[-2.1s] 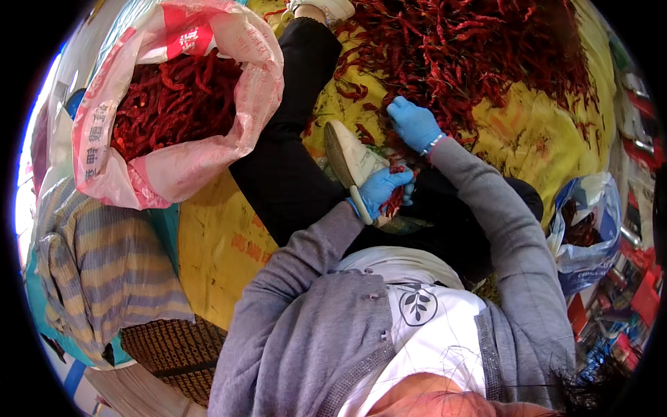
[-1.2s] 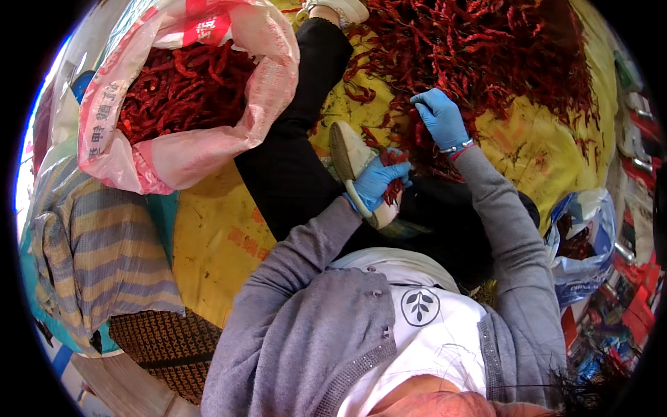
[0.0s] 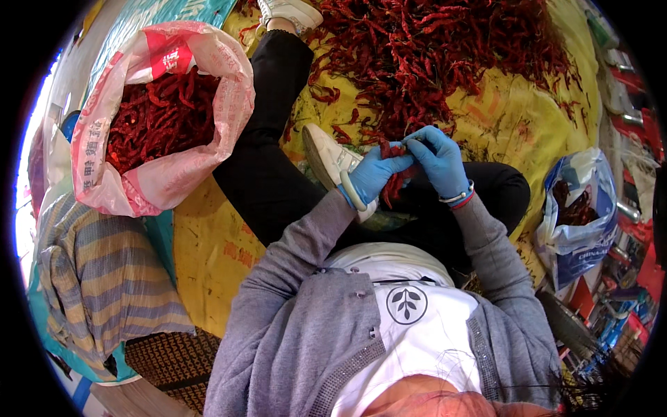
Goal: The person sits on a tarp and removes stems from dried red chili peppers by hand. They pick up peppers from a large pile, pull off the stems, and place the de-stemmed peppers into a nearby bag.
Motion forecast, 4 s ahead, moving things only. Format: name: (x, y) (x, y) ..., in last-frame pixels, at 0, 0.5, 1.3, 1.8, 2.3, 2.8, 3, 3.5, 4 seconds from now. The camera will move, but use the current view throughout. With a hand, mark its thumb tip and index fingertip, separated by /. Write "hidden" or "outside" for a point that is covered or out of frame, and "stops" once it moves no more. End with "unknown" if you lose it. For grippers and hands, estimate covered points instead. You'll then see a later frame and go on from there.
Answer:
handful of dried red chili peppers: (393, 173) (390, 166) (364, 183) (346, 189) (353, 187) (353, 187) (351, 186) (336, 149) (384, 169)
few dried red chili peppers: hidden hidden hidden hidden (341, 133) (343, 133) (358, 127) (404, 141) (400, 175)
left hand: (410, 157)/(416, 151) (407, 168)/(413, 155) (381, 180)/(379, 173) (363, 185)/(363, 175) (373, 179)/(368, 181) (371, 181)/(370, 179) (368, 180)/(368, 178) (357, 142)/(356, 131) (397, 164)/(404, 157)
right hand: (411, 142)/(409, 142) (419, 139)/(413, 143) (487, 244)/(490, 241) (345, 119)/(341, 111) (359, 150)/(344, 141) (370, 156)/(352, 145) (368, 145)/(356, 134) (424, 118)/(416, 118) (403, 152)/(403, 149)

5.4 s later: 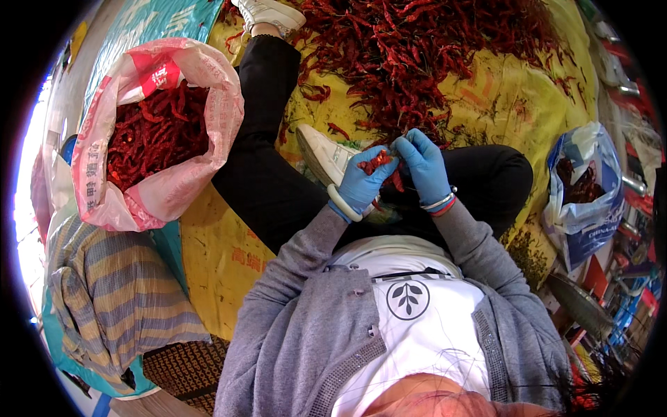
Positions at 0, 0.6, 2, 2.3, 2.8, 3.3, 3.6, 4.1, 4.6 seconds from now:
handful of dried red chili peppers: (381, 167) (393, 182) (351, 186) (348, 163) (362, 160) (371, 175) (367, 172) (376, 175) (372, 179)
dried red chili pepper: hidden hidden (365, 123) (387, 140) (380, 161) hidden hidden hidden hidden
left hand: (398, 163)/(400, 157) (411, 182)/(413, 174) (365, 180)/(370, 178) (359, 151)/(360, 147) (367, 143)/(372, 135) (377, 156)/(383, 153) (368, 146)/(372, 149) (372, 151)/(388, 147) (385, 173)/(387, 161)
right hand: (399, 141)/(399, 148) (415, 133)/(412, 141) (378, 137)/(374, 131) (391, 122)/(391, 117) (411, 142)/(405, 146) (394, 195)/(394, 193) (395, 220)/(397, 215) (429, 206)/(430, 197) (413, 179)/(413, 179)

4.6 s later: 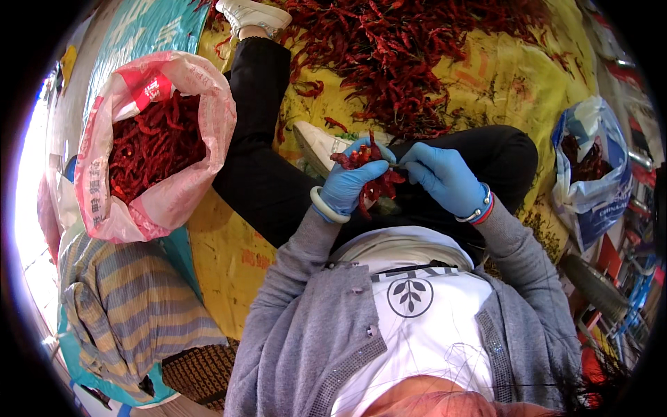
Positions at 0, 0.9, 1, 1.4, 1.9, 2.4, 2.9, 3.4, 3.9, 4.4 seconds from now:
handful of dried red chili peppers: (370, 170) (272, 180) (219, 188) hidden hidden hidden hidden hidden hidden hidden
handful of dried red chili peppers: hidden hidden hidden hidden hidden hidden hidden (351, 121) (364, 140) (330, 130)
left hand: (382, 163)/(384, 151) (279, 173)/(275, 158) (214, 180)/(208, 166) (122, 162)/(102, 152) (404, 195)/(403, 193) (340, 131)/(344, 126) (291, 122)/(288, 125) (338, 108)/(346, 107) (370, 141)/(368, 141) (320, 115)/(323, 114)
right hand: (411, 167)/(411, 167) (502, 225)/(505, 219) (504, 204)/(504, 194) (369, 178)/(371, 179) (404, 174)/(407, 179) (508, 232)/(509, 226) (338, 118)/(335, 108) (356, 127)/(358, 119) (364, 130)/(367, 129) (342, 102)/(347, 98)

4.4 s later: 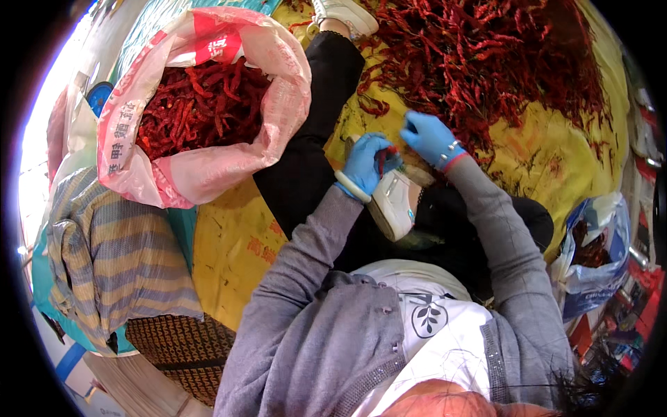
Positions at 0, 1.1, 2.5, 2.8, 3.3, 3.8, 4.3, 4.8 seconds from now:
handful of dried red chili peppers: (386, 156) (415, 165) (430, 197) (432, 200) (387, 112) (410, 170) (405, 160) (432, 162)
left hand: (382, 138)/(384, 138) (424, 159)/(427, 154) (447, 189)/(449, 184) (450, 198)/(452, 198) (389, 116)/(379, 108) (427, 164)/(418, 160) (413, 151)/(414, 150) (440, 147)/(439, 139)
right hand: (404, 132)/(408, 129) (430, 145)/(430, 147) (458, 168)/(460, 174) (461, 174)/(462, 182) (510, 265)/(509, 261) (427, 181)/(425, 182) (533, 256)/(533, 248) (452, 176)/(466, 157)

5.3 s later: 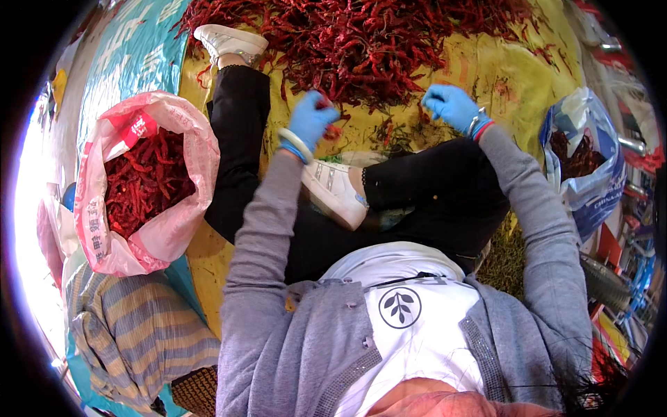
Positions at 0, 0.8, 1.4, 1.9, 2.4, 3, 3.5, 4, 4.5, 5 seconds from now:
handful of dried red chili peppers: (327, 117) (330, 117) (315, 121) (328, 127) (365, 168) (386, 214) (373, 191) (343, 165) (344, 123) (337, 127)
few dried red chili peppers: hidden (371, 102) (350, 90) (375, 113) (369, 172) hidden hidden hidden hidden hidden
left hand: (339, 109)/(336, 107) (333, 107)/(329, 108) (321, 112)/(320, 113) (334, 108)/(339, 104) (376, 144)/(379, 143) (409, 192)/(411, 190) (387, 173)/(392, 168) (350, 146)/(348, 146) (343, 127)/(337, 115) (342, 122)/(339, 118)
right hand: (424, 106)/(419, 99) (374, 104)/(373, 99) (350, 90)/(351, 82) (370, 90)/(367, 87) (378, 124)/(378, 128) (389, 136)/(392, 143) (399, 156)/(396, 158) (460, 142)/(461, 150) (375, 113)/(380, 103) (521, 118)/(515, 114)

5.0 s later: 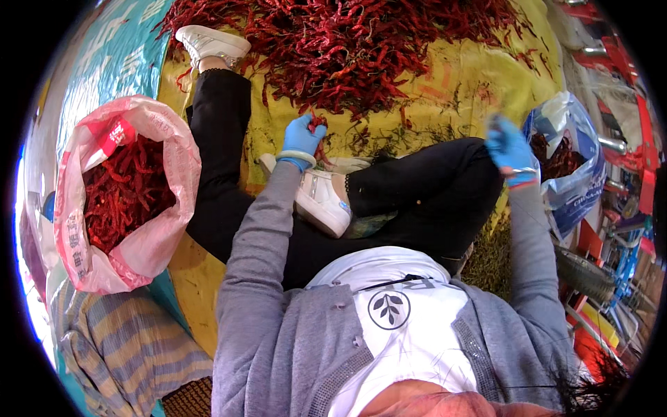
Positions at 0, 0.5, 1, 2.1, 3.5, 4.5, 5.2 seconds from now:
handful of dried red chili peppers: (318, 133) (316, 149) (340, 127) (324, 143) (344, 163) (354, 177) (365, 180)
cluster of dried red chili peppers: hidden hidden hidden (365, 104) (351, 130) (366, 151) hidden
left hand: (324, 128)/(320, 124) (323, 134)/(327, 131) (344, 117)/(338, 114) (336, 130)/(338, 118) (354, 148)/(356, 140) (373, 165)/(376, 154) (373, 184)/(384, 166)
right hand: (503, 123)/(497, 119) (402, 110)/(411, 106) (546, 116)/(545, 115) (376, 123)/(371, 109) (367, 128)/(368, 135) (386, 124)/(378, 132) (396, 123)/(397, 134)

